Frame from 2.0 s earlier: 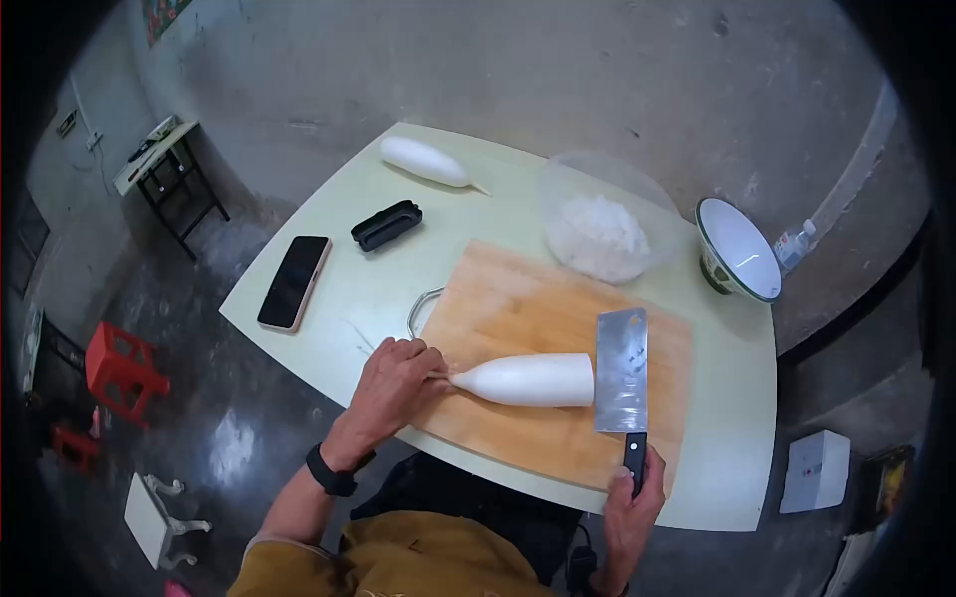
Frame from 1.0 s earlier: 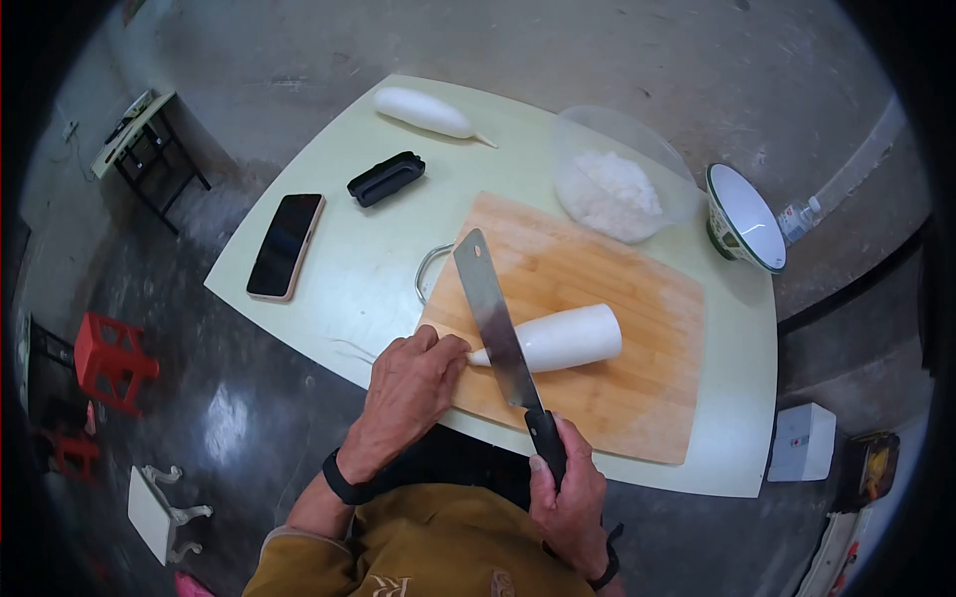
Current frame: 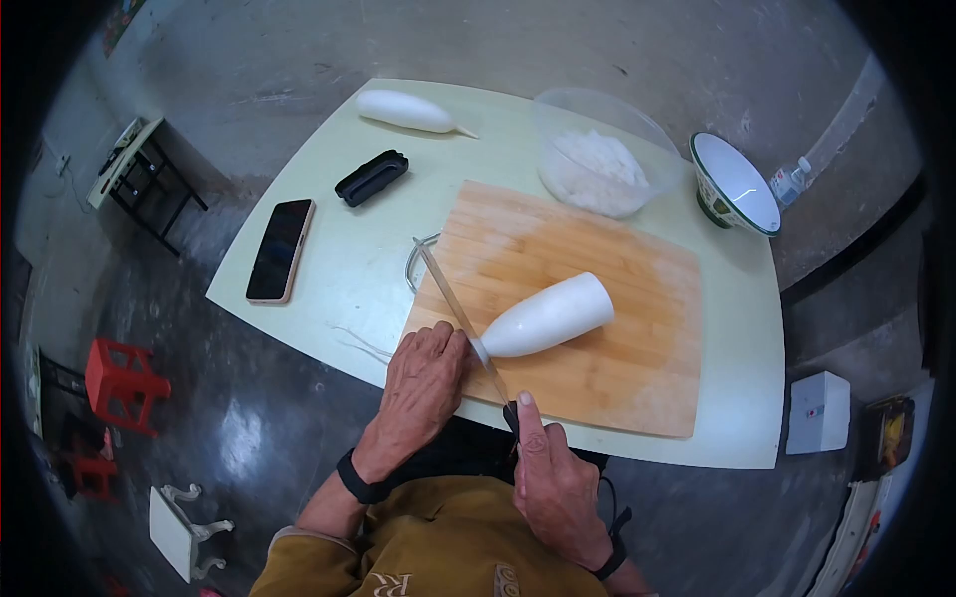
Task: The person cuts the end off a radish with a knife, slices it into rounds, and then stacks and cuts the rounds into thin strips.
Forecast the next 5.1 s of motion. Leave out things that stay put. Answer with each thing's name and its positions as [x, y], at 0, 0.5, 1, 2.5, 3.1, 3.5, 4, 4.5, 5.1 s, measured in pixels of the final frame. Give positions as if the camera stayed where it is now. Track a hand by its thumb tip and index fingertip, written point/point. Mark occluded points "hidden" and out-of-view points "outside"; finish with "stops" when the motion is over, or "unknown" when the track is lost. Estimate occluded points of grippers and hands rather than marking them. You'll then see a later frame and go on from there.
cleaver with black handle: [476, 343] [490, 345] [479, 344] [600, 279] [610, 286] [603, 286] [601, 287] [665, 298] [621, 310]
large white radish with flat cut end: [550, 315] [554, 313] [556, 296] [556, 296] [556, 296] [556, 296] [556, 296] [608, 309] [613, 282]
thin radish root tail: [472, 348] [464, 351] [459, 354] [423, 329] [400, 257] [424, 248] [432, 154] [445, 160] [445, 160]
left hand: [470, 362]/[459, 355] [465, 360]/[455, 354] [457, 353]/[443, 349] [432, 326]/[424, 322] [401, 257]/[400, 246] [424, 246]/[424, 240] [425, 152]/[433, 112] [579, 360]/[562, 287] [563, 342]/[553, 274]
right hand: [527, 454]/[524, 396] [535, 463]/[538, 399] [531, 461]/[532, 401] [626, 386]/[640, 337] [639, 382]/[643, 339] [627, 381]/[635, 339] [625, 384]/[634, 343] [663, 392]/[676, 361] [640, 401]/[663, 353]

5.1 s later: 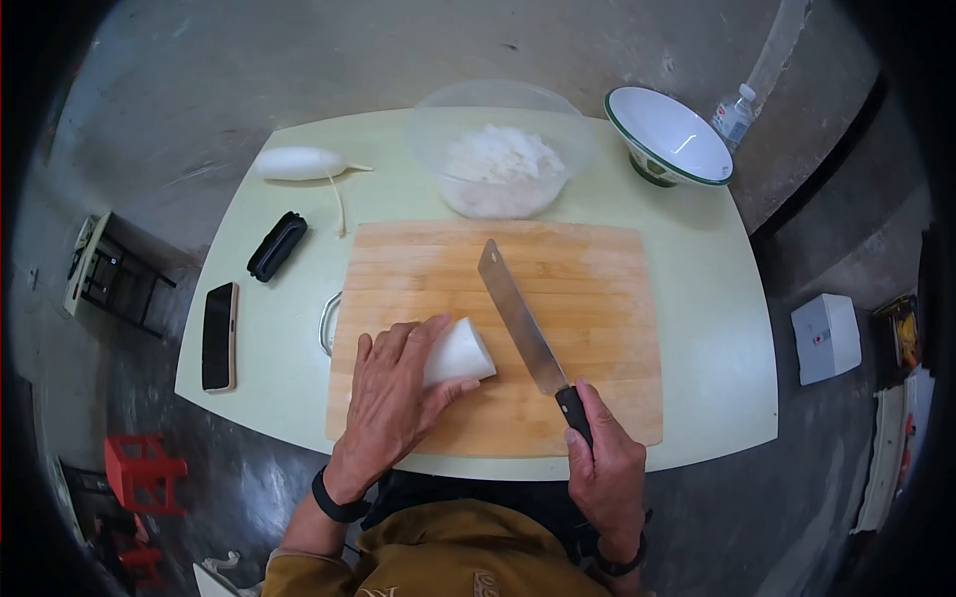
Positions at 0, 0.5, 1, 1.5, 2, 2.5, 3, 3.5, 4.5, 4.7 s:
cleaver with black handle: [530, 337] [528, 335] [528, 334] [508, 347] [496, 351] [492, 365] [479, 381] [503, 396] [492, 371] [515, 395]
large white radish with flat cut end: [442, 361] [464, 326] [457, 314] [496, 346] [493, 342] [489, 343] [508, 332] [515, 336] [507, 355] [503, 357]
left hand: [470, 387]/[441, 319] [478, 391]/[456, 335] [474, 384]/[451, 330] [506, 410]/[486, 359] [513, 396]/[477, 355] [505, 384]/[473, 355] [481, 388]/[465, 359] [483, 391]/[475, 358] [492, 388]/[479, 365] [490, 390]/[478, 366]
right hand: [574, 432]/[589, 377] [560, 420]/[571, 379] [545, 407]/[559, 378] [543, 417]/[551, 391] [541, 427]/[548, 402] [544, 442]/[553, 407] [545, 457]/[551, 413] [574, 461]/[575, 451] [553, 454]/[562, 435] [577, 462]/[582, 461]

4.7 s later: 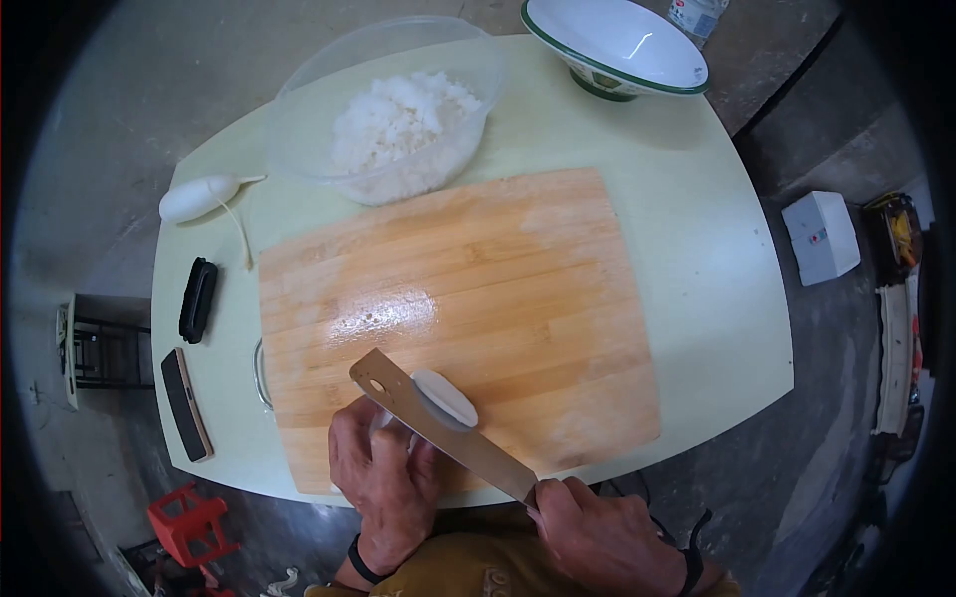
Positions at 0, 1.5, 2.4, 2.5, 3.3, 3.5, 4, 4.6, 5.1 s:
cleaver with black handle: [459, 439] [422, 378] [376, 429] [381, 427] [445, 456] [420, 433] [431, 381] [457, 285] [462, 293]
large white radish with flat cut end: [412, 434] [411, 419] [415, 403] [416, 403] [422, 399] [421, 396] [412, 416] [403, 424] [341, 391]
left hand: [432, 431]/[406, 415] [438, 430]/[397, 417] [437, 439]/[390, 406] [437, 439]/[391, 407] [427, 435]/[391, 402] [428, 434]/[397, 400] [445, 433]/[397, 413] [452, 442]/[392, 400] [367, 404]/[321, 356]
right hand: [545, 508]/[550, 507] [487, 456]/[507, 445] [497, 503]/[495, 475] [499, 502]/[495, 474] [547, 520]/[550, 513] [533, 503]/[532, 494] [513, 470]/[516, 450] [501, 423]/[532, 391] [512, 413]/[539, 399]

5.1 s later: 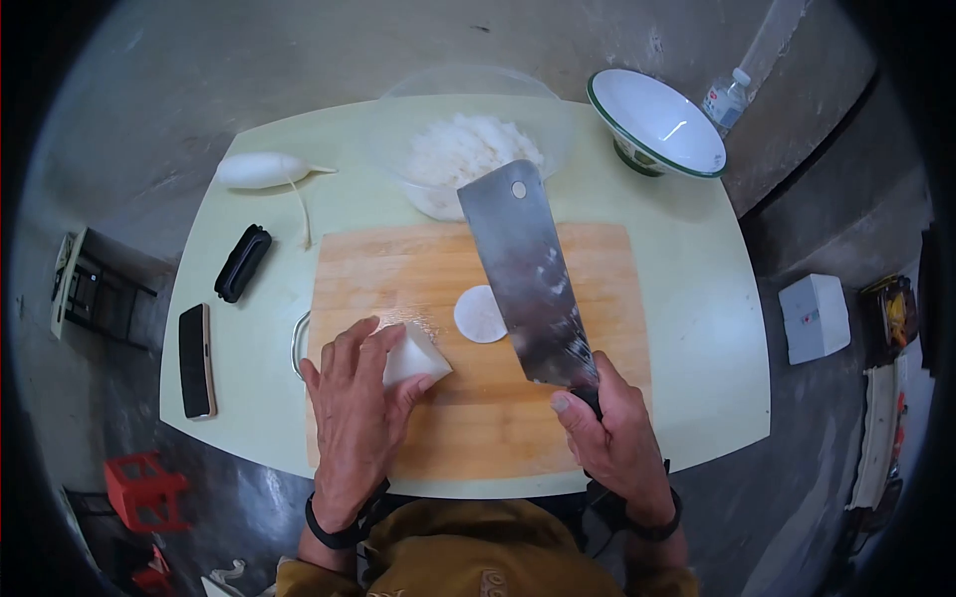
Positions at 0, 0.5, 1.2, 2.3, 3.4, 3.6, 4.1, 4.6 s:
cleaver with black handle: [533, 294] [523, 295] [579, 400] [586, 318] [586, 318] [594, 324] [635, 326] [463, 399]
large white radish with flat cut end: [400, 364] [403, 382] [406, 383] [408, 389] [405, 391] [407, 388] [429, 394] [433, 415]
left hand: [421, 380]/[391, 330] [432, 394]/[404, 335] [438, 404]/[404, 340] [434, 420]/[406, 344] [431, 418]/[402, 345] [440, 417]/[408, 348] [457, 417]/[427, 371] [458, 425]/[428, 386]
right hand: [555, 393]/[574, 387] [544, 361]/[536, 362] [601, 463]/[593, 459] [555, 387]/[570, 357] [564, 318]/[568, 303] [593, 383]/[617, 351] [643, 416]/[655, 363] [515, 477]/[520, 447]

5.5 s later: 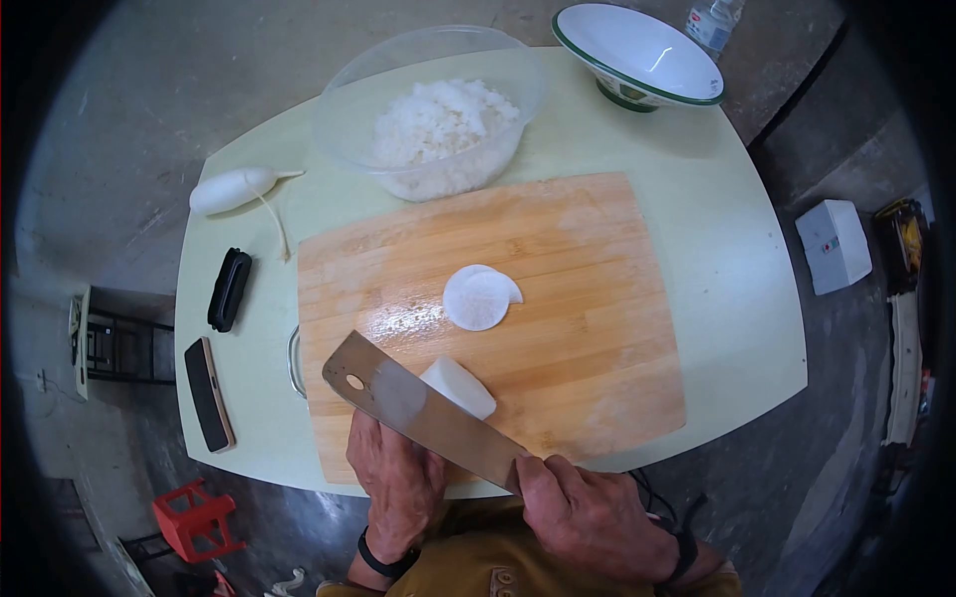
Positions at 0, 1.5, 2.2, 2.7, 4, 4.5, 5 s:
cleaver with black handle: [441, 425] [457, 396] [466, 394] [459, 374] [416, 413] [464, 438] [438, 407]
large white radish with flat cut end: [445, 394] [434, 409] [441, 404] [435, 414] [429, 422] stops
left hand: [434, 432]/[411, 389] [459, 421]/[427, 399] [451, 418]/[426, 404] [465, 436]/[426, 401] [449, 436]/[417, 396] [445, 431]/[419, 402] [446, 431]/[420, 409]
right hand: [530, 489]/[530, 463] [535, 485]/[538, 453] [527, 480]/[547, 463] [522, 450]/[534, 429] [511, 483]/[513, 473] [545, 512]/[552, 496] [518, 479]/[528, 473]

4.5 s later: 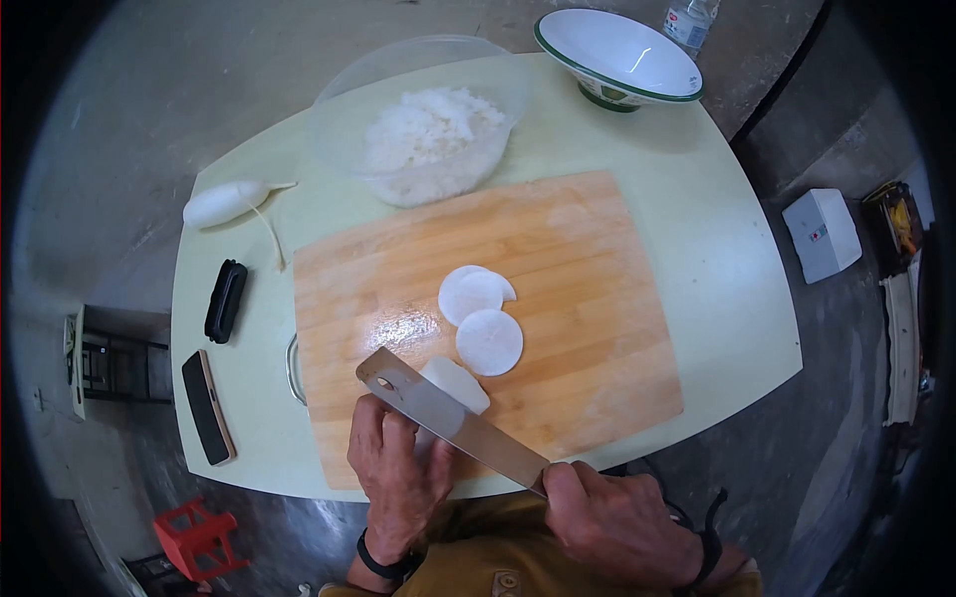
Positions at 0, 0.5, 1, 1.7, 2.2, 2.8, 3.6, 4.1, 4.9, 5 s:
cleaver with black handle: [468, 431] [436, 398] [439, 392] [441, 377] [462, 388] [452, 361] [522, 352] [593, 327] [601, 346] [600, 345]
large white radish with flat cut end: [433, 415] [432, 421] [430, 414] [439, 414] [438, 412] [426, 425] [254, 352] [254, 343] [248, 367] [248, 367]
round radish slice: hidden [471, 383] [471, 383] [471, 383] [471, 383] [471, 383] [471, 383] [471, 383] [513, 342] [515, 346]
left hand: [447, 429]/[421, 400] [448, 429]/[422, 406] [449, 427]/[424, 403] [461, 424]/[428, 404] [463, 421]/[424, 402] [466, 437]/[413, 392] [294, 356]/[245, 324] [292, 338]/[247, 302] [500, 348]/[453, 281] [505, 347]/[465, 290]
right hand: [552, 503]/[557, 485] [522, 470]/[533, 463] [525, 477]/[534, 461] [510, 460]/[522, 433] [517, 472]/[533, 448] [512, 437]/[526, 414] [570, 426]/[578, 419] [624, 396]/[629, 394] [626, 408]/[635, 403] [627, 407]/[636, 402]

